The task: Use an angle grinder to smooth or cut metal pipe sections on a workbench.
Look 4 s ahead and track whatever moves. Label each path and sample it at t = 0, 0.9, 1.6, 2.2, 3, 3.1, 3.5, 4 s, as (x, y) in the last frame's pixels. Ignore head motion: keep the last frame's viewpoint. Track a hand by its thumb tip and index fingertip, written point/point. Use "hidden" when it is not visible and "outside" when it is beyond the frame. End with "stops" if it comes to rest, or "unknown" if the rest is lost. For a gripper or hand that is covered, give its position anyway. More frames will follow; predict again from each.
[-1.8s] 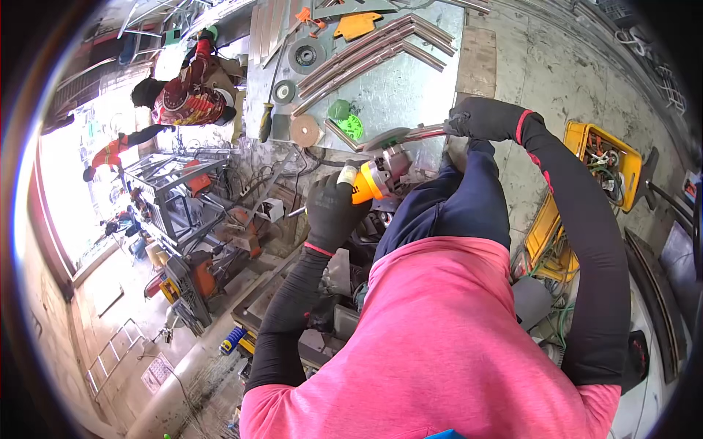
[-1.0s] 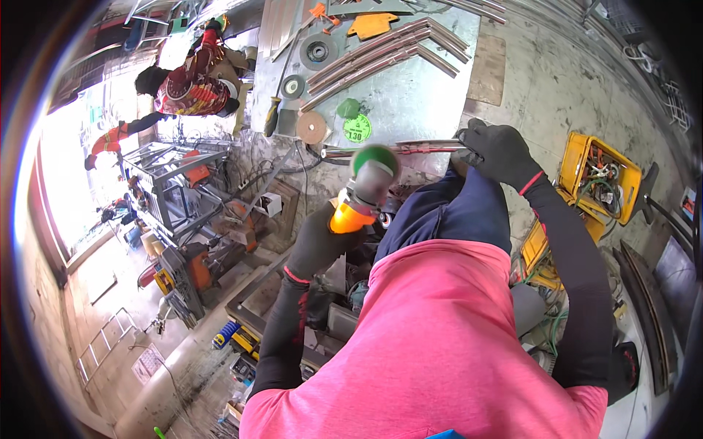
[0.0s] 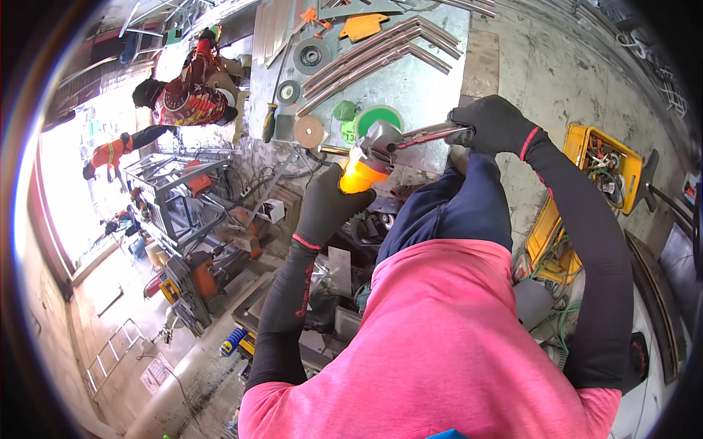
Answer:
yellow angle grinder with green disc: (366, 165) (366, 158) (367, 159) (366, 160) (367, 159) (371, 159) (364, 157) (318, 171)
left hand: (369, 194)/(352, 176) (369, 188)/(351, 177) (369, 190)/(354, 171) (367, 188)/(352, 175) (368, 189)/(355, 171) (372, 190)/(357, 171) (373, 189)/(359, 171) (339, 199)/(329, 186)
right hand: (451, 140)/(457, 122) (448, 144)/(454, 122) (447, 143)/(455, 122) (451, 143)/(459, 124) (451, 143)/(458, 124) (451, 143)/(459, 124) (448, 142)/(456, 123) (470, 140)/(471, 153)

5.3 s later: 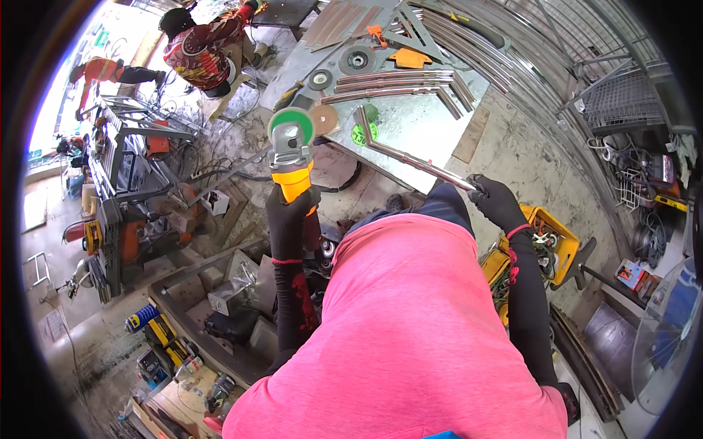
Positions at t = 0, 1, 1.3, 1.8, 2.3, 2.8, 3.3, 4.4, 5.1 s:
yellow angle grinder with green disc: (291, 168) (304, 172) (313, 183) (302, 180) (308, 186) (351, 149) (422, 155) (370, 167) (386, 161)
bent steel pipe: (409, 160) (417, 160) (415, 160) (421, 162) (395, 156) (408, 149) stops
green polishing compound block: (369, 113) (369, 113) (369, 113) (369, 113) (369, 113) (367, 113) (365, 113) (326, 157) (330, 130)
left hand: (308, 190)/(307, 183) (320, 200)/(318, 189) (328, 207)/(326, 198) (318, 205)/(319, 194) (323, 207)/(321, 196) (362, 181)/(356, 165) (366, 125)/(347, 106) (333, 174)/(311, 147) (333, 141)/(328, 128)
right hand: (471, 194)/(471, 181) (457, 193)/(467, 168) (456, 190)/(461, 187) (466, 191)/(471, 187) (446, 157)/(452, 125) (355, 188)/(350, 185) (397, 179)/(397, 172) (359, 204)/(357, 195) (366, 197)/(367, 187)

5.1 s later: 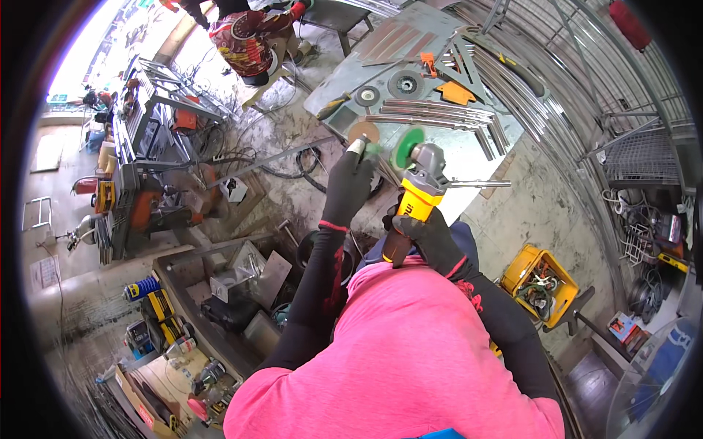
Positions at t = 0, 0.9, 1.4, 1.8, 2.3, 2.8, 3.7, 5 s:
yellow angle grinder with green disc: (421, 190) (394, 183) (319, 206) (402, 237) (370, 245) (383, 241) (395, 254) (386, 249)
bent steel pipe: (457, 184) (457, 184) (429, 183) (429, 183) (427, 209) (435, 204) (420, 205) (418, 206)
green polishing compound block: (372, 149) (396, 140) (407, 136) stops
left hand: (373, 160)/(369, 146) (401, 224)/(401, 198) (336, 238)/(337, 220) (402, 270)/(400, 246) (371, 273)/(377, 250) (384, 270)/(387, 250) (390, 276)/(392, 256) (383, 270)/(380, 241)
right hand: (397, 221)/(398, 210) (398, 215)/(401, 200) (476, 209)/(480, 192) (476, 202)/(481, 189) (463, 249)/(475, 242) (473, 235)/(481, 229) (463, 237)/(470, 227) (454, 245)/(464, 238)

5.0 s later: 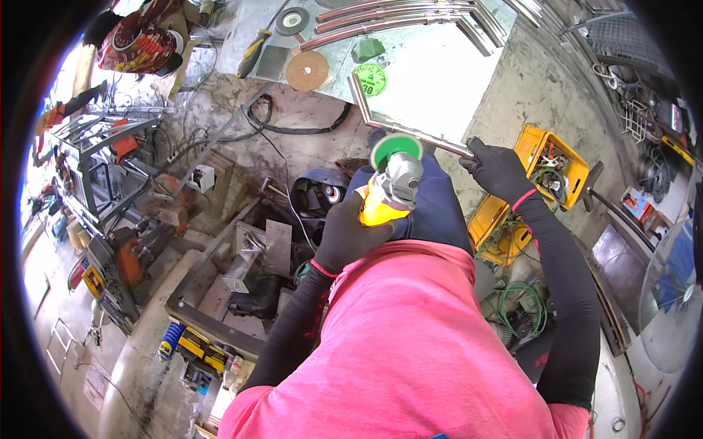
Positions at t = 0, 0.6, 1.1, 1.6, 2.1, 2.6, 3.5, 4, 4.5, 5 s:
yellow angle grinder with green disc: (388, 198) (387, 186) (388, 182) (393, 183) (390, 184) (390, 181) (391, 180) (380, 183) stops
bent steel pipe: (409, 131) (400, 118) (404, 117) (405, 118) (403, 119) (404, 119) (405, 118) (400, 123) stops
left hand: (393, 225)/(377, 189) (391, 209)/(375, 179) (396, 203)/(379, 174) (398, 205)/(381, 178) (398, 204)/(381, 177) (397, 203)/(378, 174) (399, 202)/(376, 171) (386, 203)/(364, 178) stops
right hand: (463, 161)/(472, 149) (466, 138)/(468, 121) (470, 138)/(468, 121) (469, 139)/(467, 123) (464, 138)/(467, 122) (470, 141)/(468, 124) (464, 138)/(466, 121) (467, 144)/(465, 127) stops

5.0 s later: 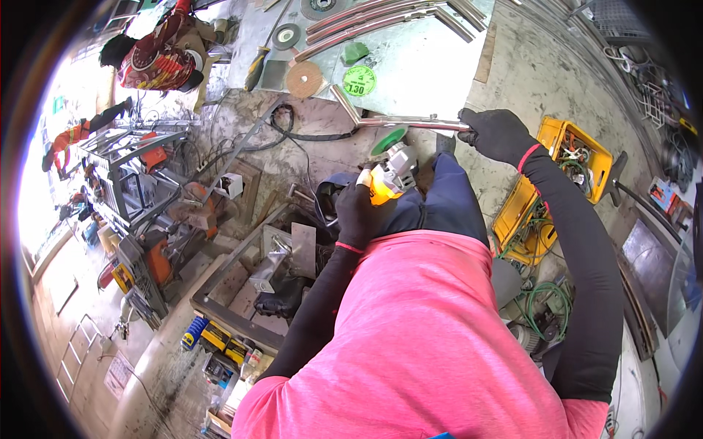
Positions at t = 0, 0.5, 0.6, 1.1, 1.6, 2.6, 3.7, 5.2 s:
yellow angle grinder with green disc: (386, 180) (344, 191) (331, 185) (316, 181) (318, 179) (329, 180) (413, 185) (425, 189)
bent steel pipe: (400, 121) (408, 115) (417, 107) (450, 105) (453, 83) (407, 102) (411, 108) (410, 131)
left hand: (396, 197)/(370, 171) (361, 203)/(343, 189) (351, 199)/(334, 186) (338, 195)/(310, 189) (340, 191)/(318, 193) (350, 192)/(327, 180) (423, 210)/(397, 181) (433, 209)/(411, 183)
right hand: (467, 134)/(465, 119) (475, 124)/(474, 106) (481, 117)/(481, 96) (397, 108)/(390, 96) (484, 30)/(485, 34) (481, 83)/(476, 88) (469, 109)/(468, 97) (476, 122)/(470, 117)

